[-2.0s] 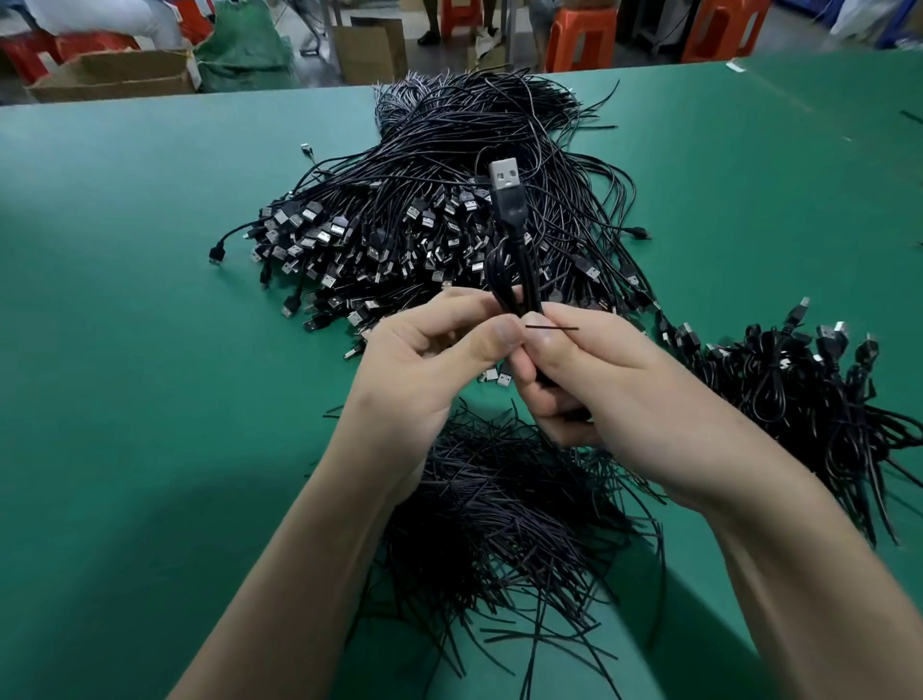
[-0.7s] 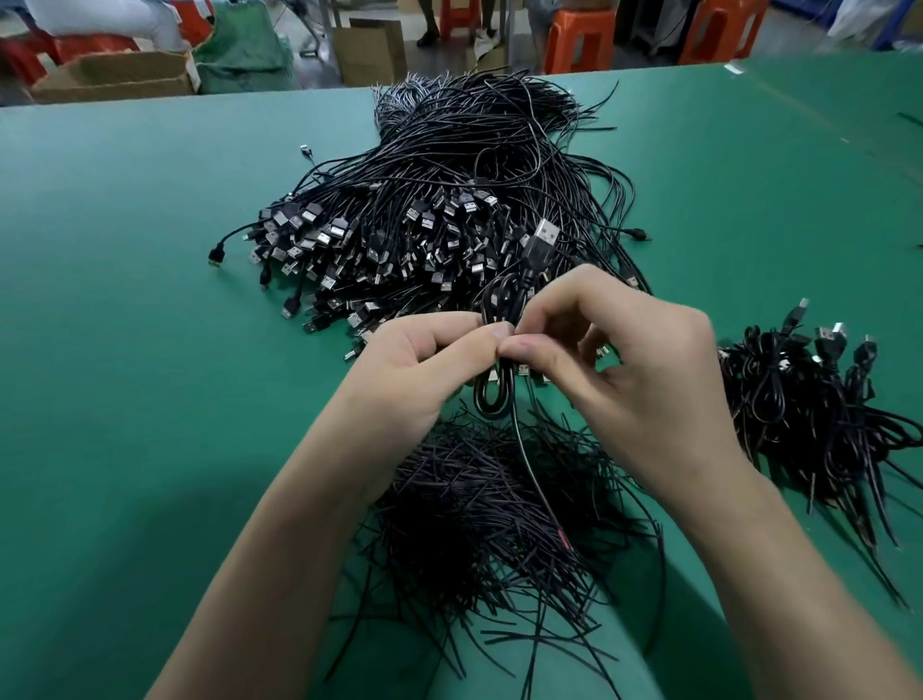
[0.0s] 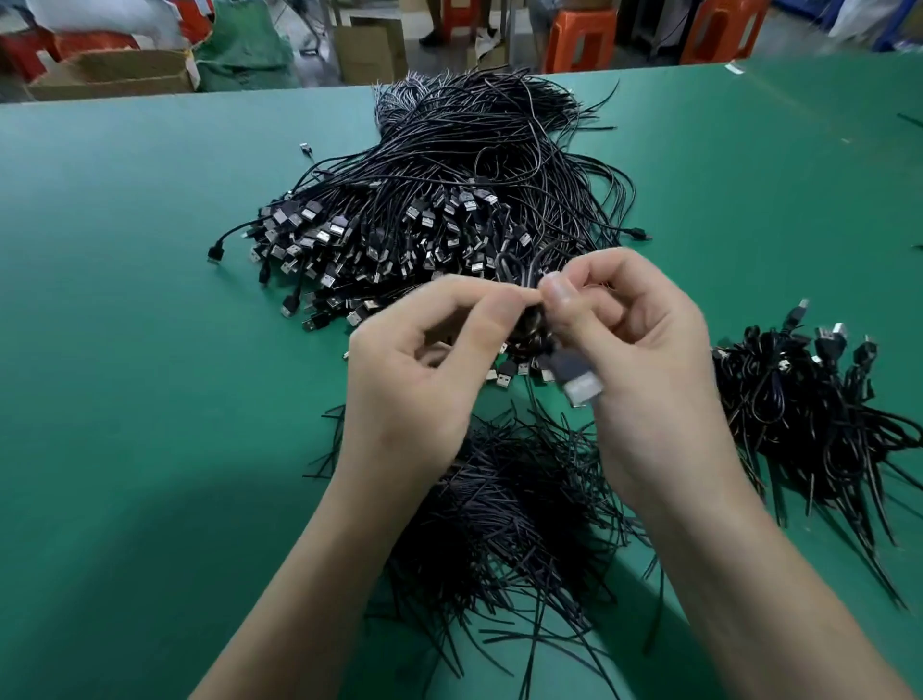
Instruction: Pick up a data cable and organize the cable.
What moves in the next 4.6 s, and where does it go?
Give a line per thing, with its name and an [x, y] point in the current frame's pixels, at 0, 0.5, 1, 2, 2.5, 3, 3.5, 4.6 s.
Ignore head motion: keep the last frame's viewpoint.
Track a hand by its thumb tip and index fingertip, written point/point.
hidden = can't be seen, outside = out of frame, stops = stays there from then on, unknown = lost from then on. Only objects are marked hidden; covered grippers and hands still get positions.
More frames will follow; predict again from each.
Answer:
black USB cable: [537, 320] [541, 312] [518, 322] [515, 311] [519, 302] [620, 314] [718, 385] [722, 385]
black twist tie: [542, 300] [531, 307] [520, 313] [515, 312] hidden hidden hidden hidden
left hand: [507, 299]/[535, 300] [509, 325]/[531, 281] [512, 334]/[501, 290] [514, 342]/[497, 287] [504, 333]/[508, 294] [520, 366]/[551, 309] [494, 369]/[494, 347] [486, 310]/[469, 342]
right hand: [545, 285]/[553, 304] [532, 316]/[539, 308] [533, 292]/[544, 315] [531, 295]/[541, 317] [525, 310]/[534, 321] [601, 312]/[611, 298] [700, 334]/[729, 344] [520, 375]/[530, 364]

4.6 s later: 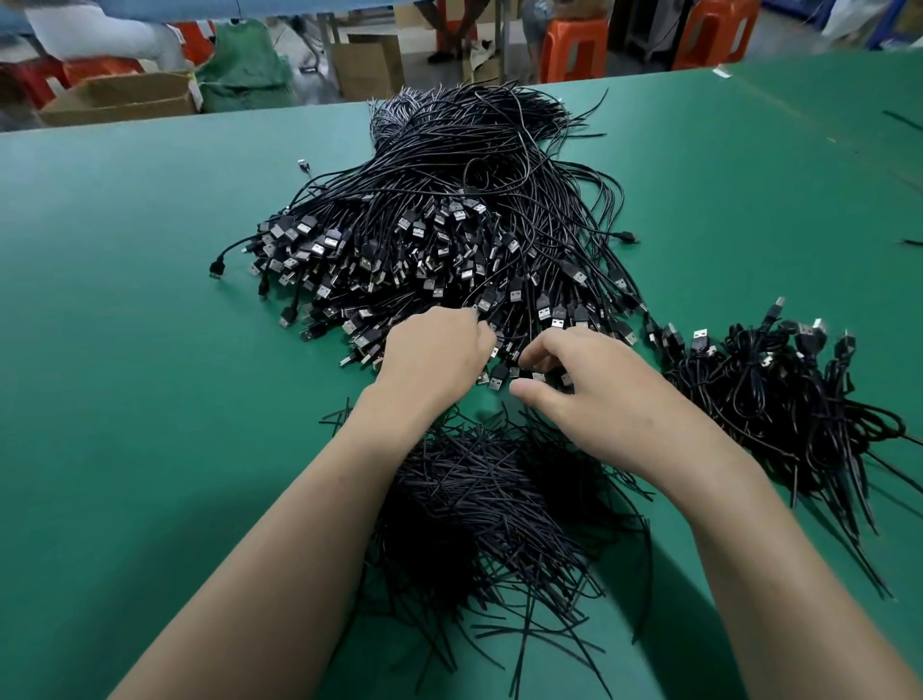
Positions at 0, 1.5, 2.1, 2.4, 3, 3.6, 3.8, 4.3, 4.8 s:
black USB cable: [487, 335] [525, 306] [598, 310] [508, 362] [590, 269] [584, 313] [615, 284] [486, 362] [497, 355]
left hand: [476, 316]/[460, 347] [494, 340]/[532, 305] [537, 369]/[519, 394] [453, 285]/[432, 347] [520, 334]/[504, 373] [519, 339]/[560, 368] [539, 358]/[537, 387] [470, 302]/[446, 280] [485, 314]/[482, 333]
right hand: [507, 377]/[517, 366] [559, 277]/[589, 339] [591, 238]/[528, 251] [514, 291]/[480, 416] [556, 246]/[520, 285] [599, 219]/[559, 243] [616, 213]/[558, 252] [473, 378]/[446, 426] [479, 344]/[467, 385]

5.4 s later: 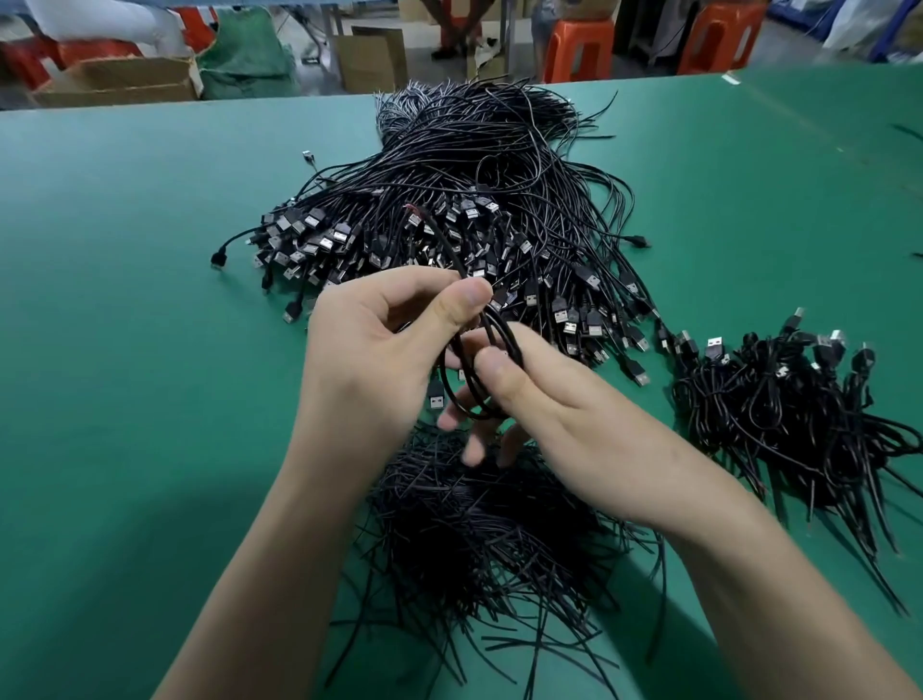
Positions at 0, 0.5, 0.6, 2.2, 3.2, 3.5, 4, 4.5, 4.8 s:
black USB cable: [483, 358] [493, 359] [500, 358] [607, 308] [502, 326] [572, 293] [587, 298] [575, 308] [526, 332]
black twist tie: hidden hidden hidden hidden hidden hidden [516, 477] [498, 403] [486, 386]
left hand: [475, 287]/[480, 319] [473, 273]/[497, 304] [462, 279]/[524, 285] [506, 334]/[545, 310] [502, 302]/[511, 361] [534, 390]/[523, 403] [524, 454]/[505, 463] [514, 379]/[513, 391] [496, 340]/[496, 346]
right hand: [477, 357]/[455, 379] [469, 360]/[496, 413] [476, 356]/[502, 412] [609, 268]/[580, 306] [509, 326]/[500, 387] [576, 284]/[564, 343] [581, 284]/[576, 342] [567, 292]/[558, 346] [527, 329]/[529, 381]

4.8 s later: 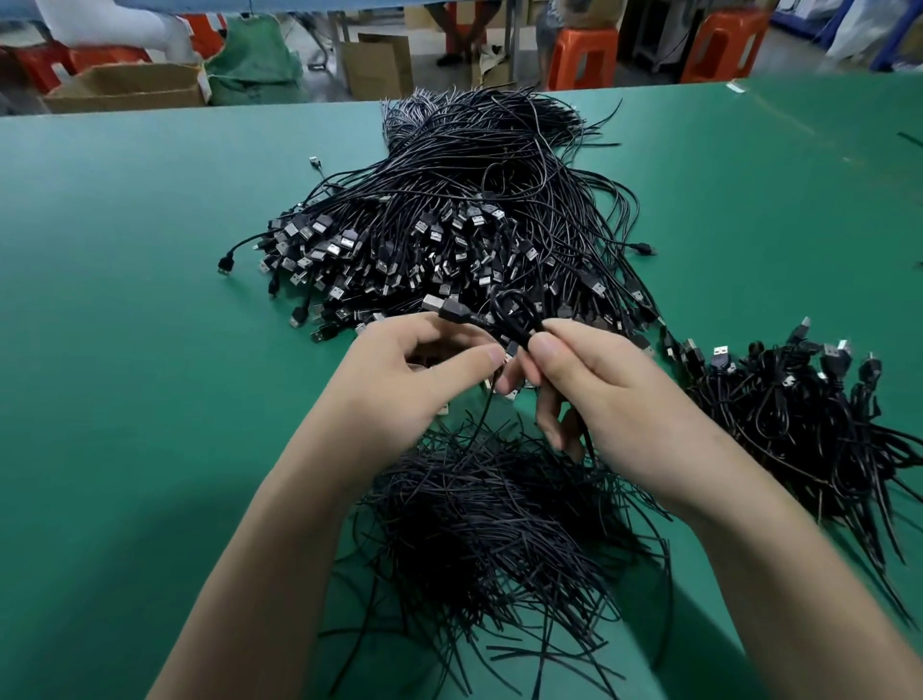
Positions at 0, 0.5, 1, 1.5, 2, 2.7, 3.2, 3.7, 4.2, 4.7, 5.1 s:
black USB cable: [531, 339] [567, 306] [594, 295] [559, 315] [519, 336] [525, 358] [504, 343] [498, 364] [510, 373] [557, 325] [546, 314]
black twist tie: [490, 393] [521, 339] [508, 322] [530, 324] [511, 332] [529, 350] [519, 334] [521, 358] [529, 358] [559, 334] [548, 333]
left hand: [501, 347]/[500, 353] [512, 328]/[529, 379] [494, 342]/[505, 323] [497, 303]/[551, 315] [506, 333]/[511, 341] [526, 351]/[527, 392] [507, 328]/[522, 355] [518, 354]/[542, 372] [525, 362]/[545, 398] [525, 344]/[550, 310] [544, 348]/[529, 290]
right hand: [532, 337]/[534, 388] [564, 297]/[541, 349] [595, 280]/[567, 329] [559, 299]/[549, 358] [517, 330]/[510, 389] [518, 349]/[517, 417] [508, 340]/[527, 406] [527, 339]/[529, 313] [528, 329]/[532, 352] [571, 308]/[569, 325] [564, 300]/[564, 333]

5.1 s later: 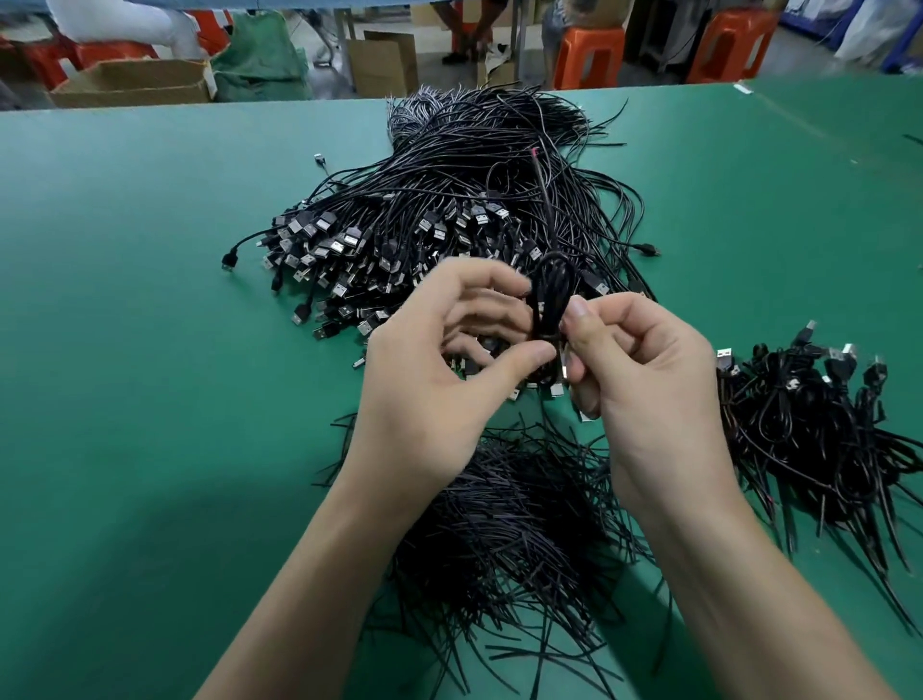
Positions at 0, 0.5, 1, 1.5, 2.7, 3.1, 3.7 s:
black USB cable: [549, 315] [571, 351] [564, 342] [546, 328] [563, 339] [802, 305] [845, 377]
left hand: [546, 348]/[533, 290] [526, 333]/[557, 322] [517, 345]/[549, 304] [531, 369]/[528, 311] [525, 361]/[563, 340] [476, 367]/[498, 363] [508, 374]/[465, 390]
right hand: [567, 301]/[567, 334] [565, 308]/[569, 334] [555, 331]/[556, 332] [551, 322]/[562, 343] [540, 320]/[547, 324] [753, 276]/[785, 292] [614, 360]/[611, 357]

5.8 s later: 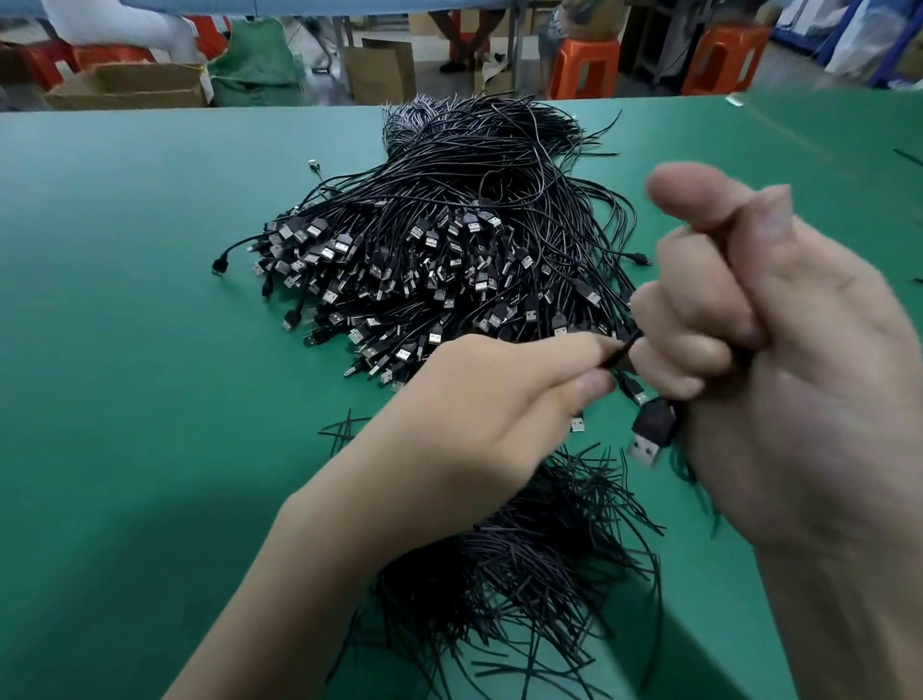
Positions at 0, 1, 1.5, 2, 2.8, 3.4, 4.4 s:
black USB cable: [642, 361] [576, 420] [611, 331] [634, 307] [632, 333] [516, 398] [507, 372]
left hand: [589, 376]/[619, 410] [506, 338]/[517, 331] [543, 339]/[557, 397] [552, 360]/[543, 403] [545, 382]/[575, 424] [504, 351]/[484, 345] [502, 328]/[491, 346]
right hand: [767, 204]/[665, 193] [521, 367]/[530, 439] unknown

